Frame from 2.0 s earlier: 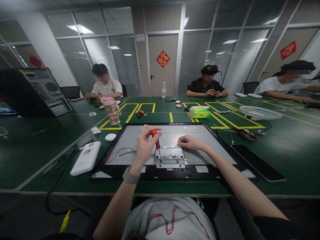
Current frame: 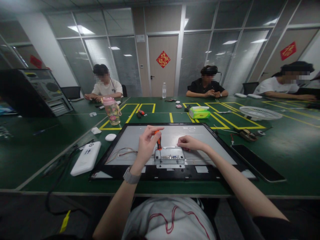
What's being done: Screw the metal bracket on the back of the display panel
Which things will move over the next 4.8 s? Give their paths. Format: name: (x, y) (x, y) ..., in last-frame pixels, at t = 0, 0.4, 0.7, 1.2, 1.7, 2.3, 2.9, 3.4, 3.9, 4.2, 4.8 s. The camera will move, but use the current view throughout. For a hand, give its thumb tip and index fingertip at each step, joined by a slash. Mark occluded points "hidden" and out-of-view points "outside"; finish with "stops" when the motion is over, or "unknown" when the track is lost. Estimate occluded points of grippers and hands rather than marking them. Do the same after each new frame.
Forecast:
left hand: (160, 132)/(163, 129) (159, 132)/(164, 129) (158, 131)/(163, 132) (157, 130)/(163, 130) (160, 132)/(164, 130) (160, 132)/(163, 128) (154, 130)/(161, 126) stops

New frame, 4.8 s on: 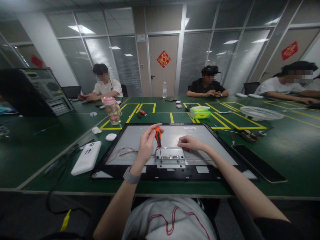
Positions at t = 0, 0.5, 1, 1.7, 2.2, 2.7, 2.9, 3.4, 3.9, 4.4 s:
left hand: (156, 130)/(161, 125) (161, 133)/(163, 129) (158, 130)/(163, 128) (156, 129)/(161, 127) (162, 132)/(163, 128) (157, 130)/(162, 127) stops

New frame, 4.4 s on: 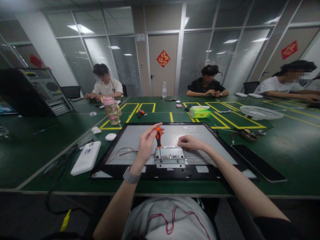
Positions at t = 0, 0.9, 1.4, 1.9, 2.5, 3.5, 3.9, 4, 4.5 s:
left hand: (157, 131)/(162, 125) (158, 132)/(162, 126) (157, 131)/(162, 127) (157, 131)/(163, 127) (156, 131)/(162, 126) (157, 131)/(162, 128) (156, 131)/(163, 130) (157, 132)/(163, 132) (159, 132)/(162, 132)

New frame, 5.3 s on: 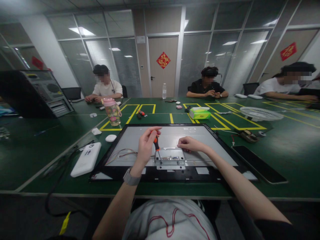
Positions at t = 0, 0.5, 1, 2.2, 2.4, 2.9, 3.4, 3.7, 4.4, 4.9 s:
left hand: (156, 131)/(161, 129) (158, 132)/(163, 130) (157, 132)/(162, 129) (156, 132)/(162, 129) (160, 134)/(163, 131) (154, 132)/(162, 128) (153, 131)/(161, 129) (162, 135)/(163, 127) (158, 132)/(162, 128) (159, 133)/(162, 128)

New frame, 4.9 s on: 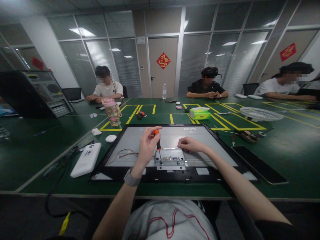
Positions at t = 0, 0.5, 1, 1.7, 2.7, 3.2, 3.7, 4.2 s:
orange and black screwdriver: (158, 145) (159, 145) (159, 146) (159, 142) (169, 144) (171, 146) (179, 148) (180, 147)
left hand: (159, 134)/(162, 129) (159, 134)/(163, 130) (159, 134)/(163, 132) (162, 135)/(160, 126) (170, 140)/(166, 133) (172, 142)/(171, 135) (181, 141)/(188, 138) (182, 137)/(190, 134)

